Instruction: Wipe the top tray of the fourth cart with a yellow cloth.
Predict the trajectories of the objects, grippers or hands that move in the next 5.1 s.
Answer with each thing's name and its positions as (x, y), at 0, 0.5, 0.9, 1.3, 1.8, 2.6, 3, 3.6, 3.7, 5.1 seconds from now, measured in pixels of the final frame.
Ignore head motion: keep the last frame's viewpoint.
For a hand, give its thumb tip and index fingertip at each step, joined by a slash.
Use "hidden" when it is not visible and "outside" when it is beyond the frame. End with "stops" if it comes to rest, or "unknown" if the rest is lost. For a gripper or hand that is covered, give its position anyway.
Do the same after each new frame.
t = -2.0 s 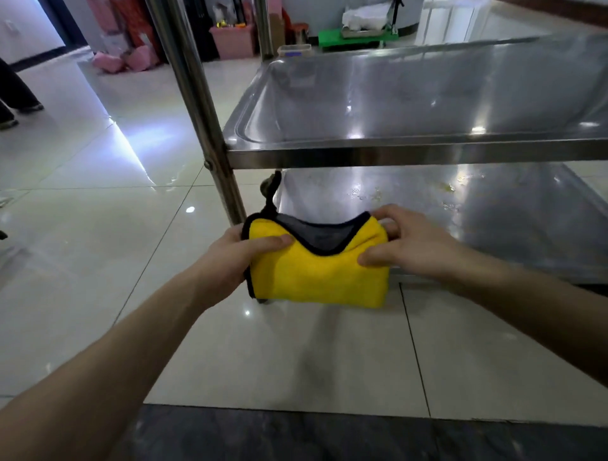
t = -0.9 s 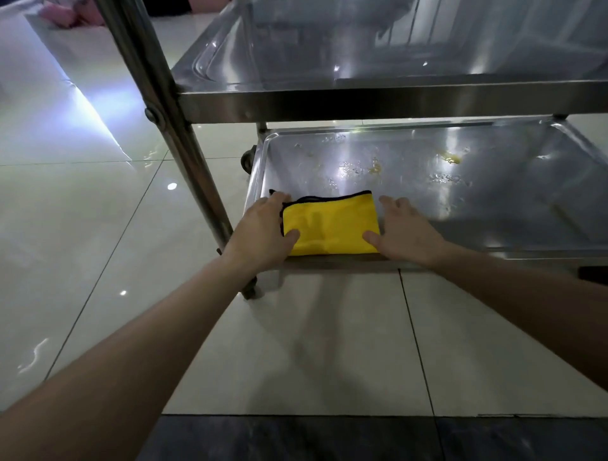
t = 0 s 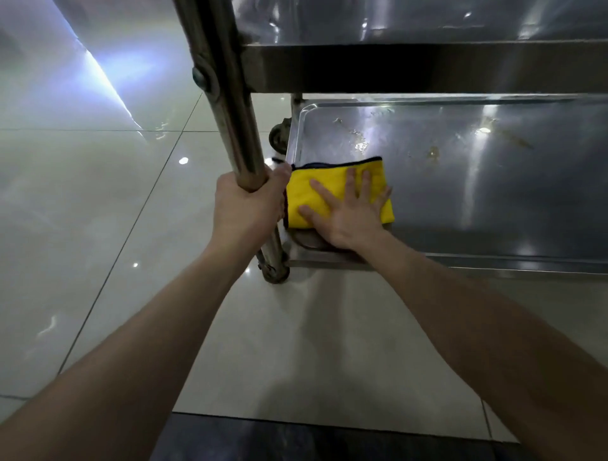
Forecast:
yellow cloth with black trim: (337, 195) (329, 210) (431, 203) (326, 190) (463, 219) (511, 215) (541, 189) (487, 217) (525, 221) outside
left hand: (281, 166)/(272, 196) (283, 169)/(276, 193) (284, 173)/(278, 194) (281, 171)/(273, 196) (289, 155)/(258, 182) (404, 214)/(374, 188) (409, 213)/(376, 185) (408, 213)/(375, 183) (407, 213)/(375, 184) (561, 201)/(516, 175)
right hand: (305, 205)/(319, 177) (298, 225)/(306, 198) (399, 213)/(414, 189) (293, 201)/(308, 173) (435, 232)/(439, 198) (485, 227)/(484, 195) (499, 187)/(517, 167) (474, 236)/(460, 204) (500, 238)/(499, 204) outside

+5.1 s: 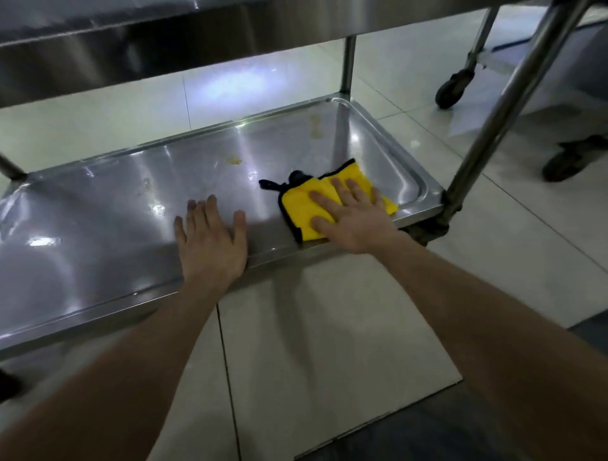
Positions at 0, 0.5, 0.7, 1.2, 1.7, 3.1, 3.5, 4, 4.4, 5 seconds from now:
yellow cloth with black trim: (334, 202) (290, 180) (289, 198) (355, 160) (331, 202) (241, 193) (155, 254) (140, 257) (110, 266) outside
left hand: (235, 215)/(207, 200) (233, 216)/(204, 199) (232, 219)/(202, 201) (233, 220)/(207, 201) (230, 221)/(203, 204) (72, 275)/(54, 259) (55, 281)/(50, 263) outside outside outside
right hand: (313, 218)/(315, 189) (262, 197)/(271, 172) (273, 216)/(268, 192) (327, 171)/(336, 149) (317, 219)/(311, 195) (208, 210)/(222, 183) (138, 283)/(131, 254) (109, 287)/(126, 244) (73, 301)/(87, 260) outside

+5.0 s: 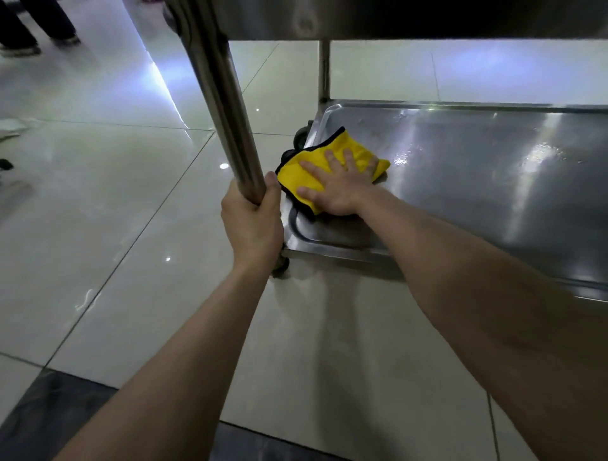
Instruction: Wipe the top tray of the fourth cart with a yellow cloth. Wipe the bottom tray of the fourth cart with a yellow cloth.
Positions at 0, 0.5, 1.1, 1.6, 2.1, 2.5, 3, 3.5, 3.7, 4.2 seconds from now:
yellow cloth with black trim: (330, 171) (388, 218) (457, 202) (454, 189) (437, 247) (338, 255) hidden hidden hidden hidden
left hand: (268, 173)/(264, 198) (270, 171)/(242, 189) (385, 211)/(351, 185) (380, 212)/(350, 185) (360, 239)/(358, 223) (279, 296)/(289, 288) unknown
right hand: (296, 188)/(305, 159) (368, 233)/(364, 207) (429, 212)/(431, 185) (422, 199)/(428, 174) (421, 286)/(409, 241) (348, 277)/(348, 244) unknown

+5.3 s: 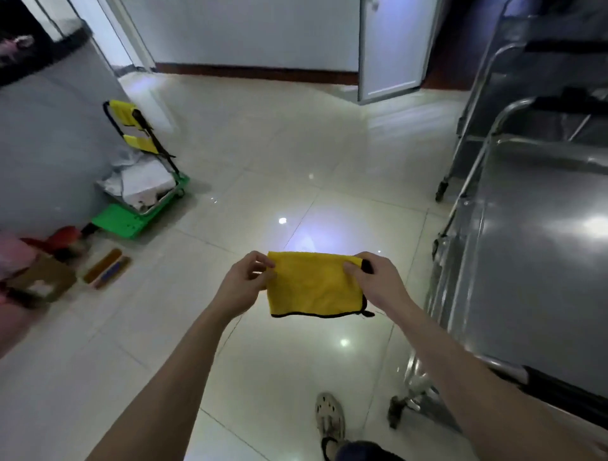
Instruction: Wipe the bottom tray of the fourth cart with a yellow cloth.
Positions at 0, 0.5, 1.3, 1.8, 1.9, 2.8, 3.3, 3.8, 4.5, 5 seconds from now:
yellow cloth with black trim: (316, 284) (369, 252) (393, 206) (411, 186) (413, 189) (440, 259) (446, 263) (485, 271) (459, 255) (468, 290)
left hand: (269, 275)/(272, 271) (302, 198)/(304, 200) (390, 164)/(382, 171) (410, 180)/(416, 182) (418, 183)/(422, 181) (451, 247)/(458, 251) (457, 230)/(458, 227) stops
right hand: (346, 262)/(348, 269) (373, 237)/(375, 244) (399, 207)/(397, 208) (417, 180)/(419, 176) (419, 188)/(419, 185) (440, 269)/(445, 270) (440, 252)/(455, 259) (476, 254)/(497, 267) (451, 241)/(467, 248) (465, 275)/(482, 287)

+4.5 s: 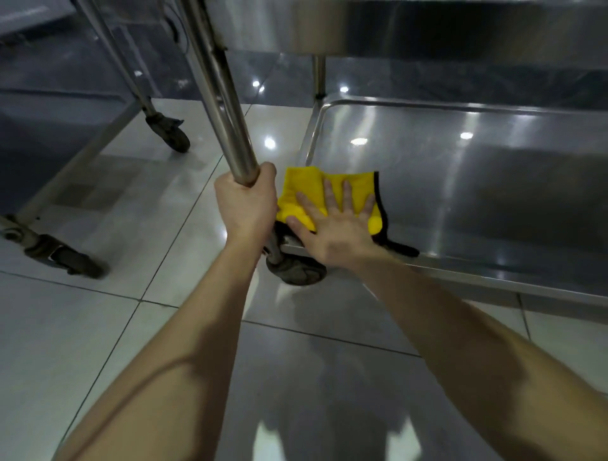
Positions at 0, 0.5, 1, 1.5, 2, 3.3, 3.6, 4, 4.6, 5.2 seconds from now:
yellow cloth with black trim: (331, 203) (427, 192) (349, 140) (372, 220) (511, 237) (514, 228) (558, 198) (411, 162) outside (510, 232)
left hand: (268, 171)/(269, 185) (268, 170)/(269, 188) (266, 175)/(266, 191) (264, 168)/(267, 187) (403, 231)/(374, 229) (388, 195)/(367, 180) (395, 196)/(372, 181) (390, 196)/(368, 182) (400, 191)/(382, 179) (398, 192)/(383, 178)
right hand: (290, 218)/(301, 190) (389, 195)/(401, 173) (313, 149)/(323, 132) (352, 244)/(340, 216) (475, 255)/(469, 222) (486, 244)/(477, 212) (506, 194)/(520, 174) (376, 172)/(383, 152) (568, 202)/(580, 187) (490, 250)/(477, 221)

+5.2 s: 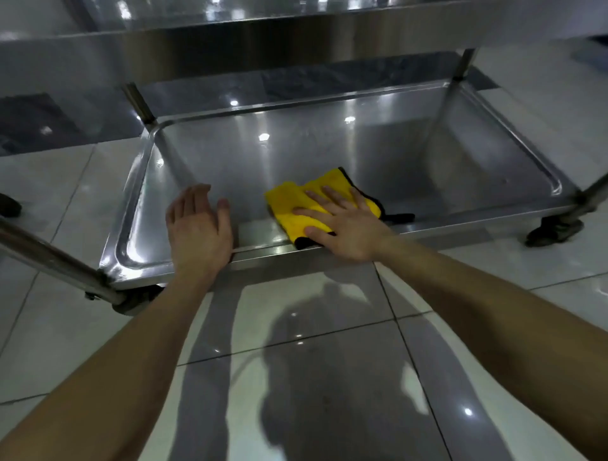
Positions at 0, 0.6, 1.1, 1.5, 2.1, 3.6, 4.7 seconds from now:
yellow cloth with black trim: (321, 206) (422, 193) (499, 152) (355, 135) (450, 163) (355, 186) (322, 213)
left hand: (216, 199)/(205, 190) (369, 188)/(346, 176) (370, 190)/(344, 180) (370, 192)/(344, 180) (366, 189)/(344, 176) (264, 201)/(251, 194) (247, 188)/(239, 184)
right hand: (308, 227)/(297, 204) (398, 209)/(393, 185) (463, 152)/(472, 138) (333, 148)/(329, 134) (424, 168)/(424, 152) (340, 204)/(328, 183) (306, 238)/(293, 214)

